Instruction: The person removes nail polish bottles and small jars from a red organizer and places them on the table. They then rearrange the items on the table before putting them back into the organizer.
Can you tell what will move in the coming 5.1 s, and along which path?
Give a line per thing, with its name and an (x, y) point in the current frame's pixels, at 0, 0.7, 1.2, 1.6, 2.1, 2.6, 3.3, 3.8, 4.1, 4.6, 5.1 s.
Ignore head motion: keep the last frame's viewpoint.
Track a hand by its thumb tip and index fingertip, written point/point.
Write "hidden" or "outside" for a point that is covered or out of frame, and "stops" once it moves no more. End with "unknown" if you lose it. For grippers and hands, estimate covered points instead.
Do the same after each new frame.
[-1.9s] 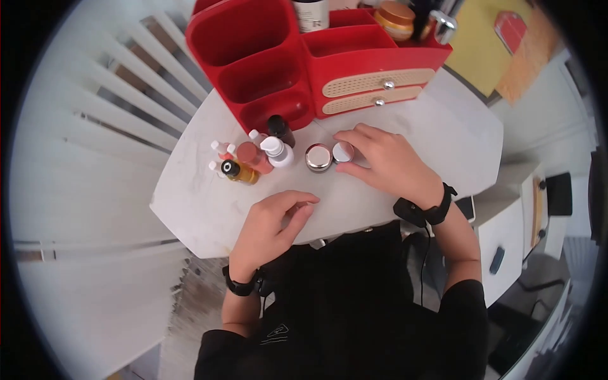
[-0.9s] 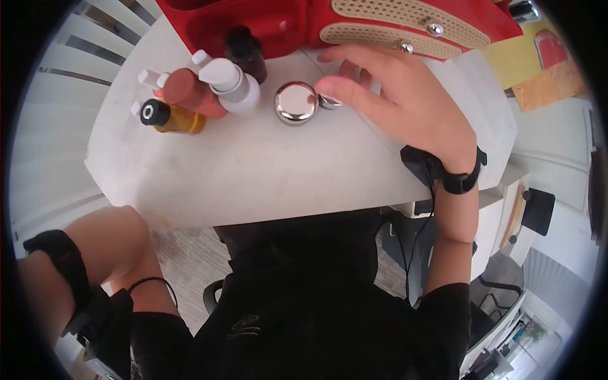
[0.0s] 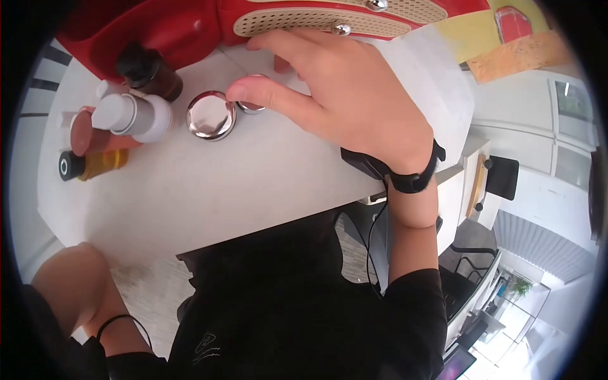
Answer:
large dark jar with silver lid: (211, 116) (211, 116) (211, 116) (211, 116) (211, 116) (211, 116) (222, 129) (221, 127) (227, 120) (239, 79) (266, 52)
small blue jar with silver lid: (252, 97) (252, 97) (252, 97) (252, 97) (252, 97) (252, 97) (258, 116) (259, 77) (261, 70) (284, 53) (305, 50)
right hand: (236, 101)/(260, 50) (236, 100)/(261, 54) (239, 103)/(263, 57) (237, 96)/(258, 50) (237, 93)/(254, 47) (259, 66)/(260, 35) (267, 135)/(258, 110) (269, 101)/(262, 76) (299, 83)/(280, 71) (318, 95)/(299, 61) (291, 103)/(253, 73)

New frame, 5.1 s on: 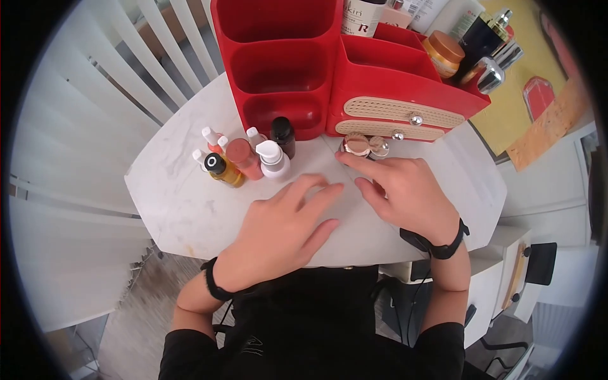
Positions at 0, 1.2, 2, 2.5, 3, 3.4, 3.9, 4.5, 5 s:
white pump bottle: (273, 159) (326, 131) stops
dark brown bottle with black cap: (283, 136) (283, 136) (302, 141) stops
salmon pink bottle: (244, 158) (244, 158) (244, 158) (243, 159) (314, 186) (343, 161) stops
amber oil bottle with black cap: (224, 169) (224, 169) (223, 168) (224, 168) (253, 179) (304, 172) (310, 165) stops
yellow nail polish bottle: (224, 142) (224, 142) (224, 142) (224, 142) (224, 142) (224, 142) (224, 142) (233, 156) (232, 179)
left hand: (327, 223)/(339, 181) (231, 190)/(206, 157) (233, 188)/(201, 149) (236, 185)/(211, 149) (258, 196)/(242, 163) (306, 193)/(299, 153) (281, 183)/(273, 144) (235, 162)/(229, 143) (231, 192)/(223, 173)
right hand: (365, 181)/(347, 158) (328, 141)/(332, 105) (298, 145)/(303, 120) (249, 182)/(239, 141) (316, 202)/(314, 175) (346, 171)/(348, 147) (336, 170)/(341, 141) (285, 217)/(256, 184) (276, 211)/(253, 155)

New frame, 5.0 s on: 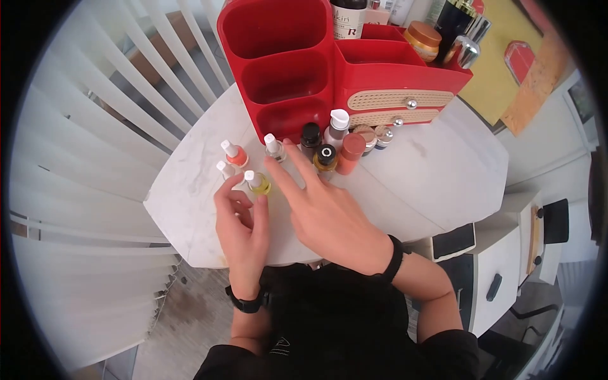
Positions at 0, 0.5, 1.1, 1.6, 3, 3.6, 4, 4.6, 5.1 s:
clear nail polish bottle: (275, 147) (279, 162) (374, 184) (372, 164) stops
yellow nail polish bottle: (257, 183) (258, 183) (293, 189) (353, 185) (353, 183) (353, 183) (354, 182) (327, 225) (272, 188)
white nail polish bottle: (226, 171) (226, 171) (226, 171) (226, 171) (320, 186) (332, 187) stops
coral nail polish bottle: (235, 154) (235, 154) (235, 154) (235, 154) (235, 154) (239, 152) (310, 182) (267, 177) (257, 156)
left hand: (258, 196)/(247, 180) (267, 203)/(269, 181) (294, 209)/(306, 192) (355, 214)/(365, 191) (318, 193)/(318, 178) (240, 157)/(231, 148) (305, 188)/(301, 176) (270, 182)/(268, 169) (255, 185)/(246, 164)
right hand: (302, 205)/(275, 158) (289, 204)/(273, 162) (382, 199)/(371, 186) (389, 189)/(384, 180) (391, 155)/(392, 153) (390, 168)/(391, 163) (364, 191)/(360, 172) (332, 225)/(331, 216) (280, 200)/(270, 179)

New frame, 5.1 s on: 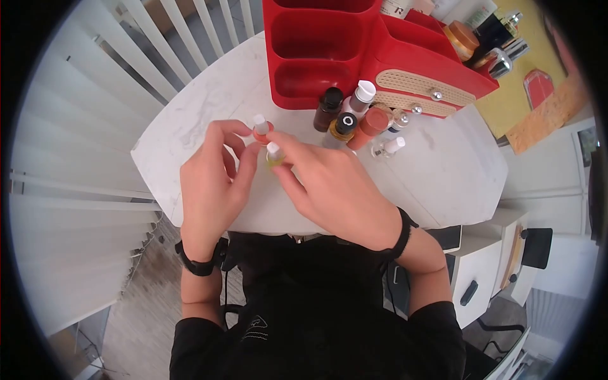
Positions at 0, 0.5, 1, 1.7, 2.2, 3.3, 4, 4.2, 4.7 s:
white pump bottle: (360, 99) (360, 99) (360, 99) (360, 99) (360, 99) (360, 99) (366, 120) (340, 136) (343, 138)
salmon pink bottle: (370, 127) (370, 127) (370, 127) hidden hidden (320, 126) (314, 141) stops
amber oil bottle with black cap: (342, 128) (342, 128) (342, 128) (339, 130) (301, 115) (302, 102) stops
yellow nail polish bottle: (275, 155) (260, 146) (256, 130) (256, 130) (256, 130) hidden hidden hidden hidden
white nail polish bottle: (343, 164) (341, 163) (277, 135) (281, 132) (281, 132) hidden hidden hidden hidden
left hand: (256, 149)/(249, 125) (264, 148)/(259, 134) (260, 136)/(253, 111) (268, 142)/(272, 108) (289, 139)/(290, 82) (289, 133)/(324, 83) (296, 151)/(315, 121) (290, 150)/(311, 120) (301, 164)/(331, 118)
right hand: (283, 169)/(276, 145) (338, 170)/(337, 155) (284, 151)/(268, 124) (350, 141)/(354, 122) (313, 129)/(309, 101) (324, 145)/(320, 118) (368, 124)/(371, 106) (347, 145)/(342, 125) (392, 149)/(398, 135)

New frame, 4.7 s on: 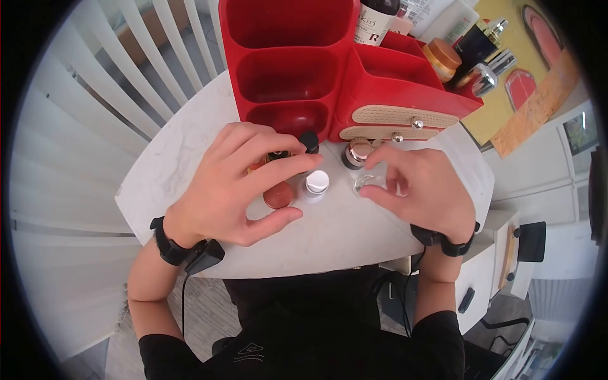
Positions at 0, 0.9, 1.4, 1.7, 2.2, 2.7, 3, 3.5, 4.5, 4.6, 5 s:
large dark jar with silver lid: (357, 154) (357, 158) (379, 159) (430, 59) (398, 50) (388, 62) stops
small blue jar with silver lid: (381, 149) (381, 149) (381, 149) (381, 149) (381, 149) (381, 149) (380, 153) (448, 111) (415, 73) stops
clear nail polish bottle: (366, 185) (336, 163) (336, 163) (336, 163) (336, 163) (336, 163) (336, 163) (336, 163) (336, 163) (334, 159) (343, 148)
left hand: (282, 211)/(307, 165) (285, 212)/(318, 171) (289, 212)/(323, 169) (291, 211)/(326, 167) (293, 207)/(329, 164) unknown
right hand: (372, 184)/(378, 170) (364, 170)/(359, 148) (381, 172)/(380, 143) (426, 78)/(455, 56) (391, 58)/(414, 45) (433, 124)/(441, 112) (379, 173)/(385, 147) (442, 131)/(455, 108) (347, 166)/(339, 144) (340, 172)/(336, 152) (347, 154)/(347, 141)

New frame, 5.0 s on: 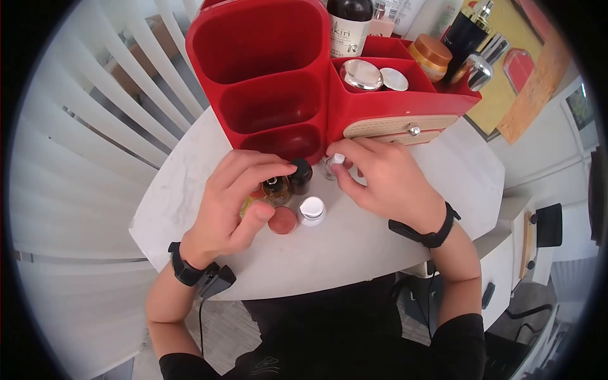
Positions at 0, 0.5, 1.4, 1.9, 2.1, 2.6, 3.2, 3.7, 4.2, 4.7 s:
white pump bottle: (312, 210) (317, 205) (363, 160) stops
dark brown bottle with black cap: (300, 176) (300, 176) (300, 176) (331, 189) (338, 184) stops
salmon pink bottle: (282, 220) (282, 220) (282, 220) (282, 220) (282, 220) (299, 224) (367, 189) stops
amber oil bottle with black cap: (275, 187) (275, 187) (275, 187) (275, 187) (275, 187) (275, 187) (290, 184) (309, 175) (314, 171) (314, 171)
white nail polish bottle: hidden hidden hidden hidden hidden hidden hidden hidden (262, 208) (305, 213)
coral nail polish bottle: (257, 191) (257, 191) (257, 191) (257, 191) (257, 191) (257, 191) (257, 191) (256, 186) (255, 182) (284, 195)
left hand: (279, 208)/(286, 168) (282, 205)/(287, 168) (282, 215)/(289, 165) (264, 183)/(283, 161) (261, 179)/(282, 163) (263, 190)/(284, 163) (287, 195)/(291, 170) (297, 190)/(307, 160) (238, 183)/(250, 172) (273, 193)/(280, 182)
right hand: (340, 168)/(338, 156) (323, 214)/(319, 193) (339, 184)/(328, 148) (337, 192)/(336, 171) (344, 192)/(343, 172) (303, 240)/(298, 212) (370, 193)/(374, 175) (341, 232)/(340, 217) (298, 220)/(269, 188) (316, 220)/(311, 206)

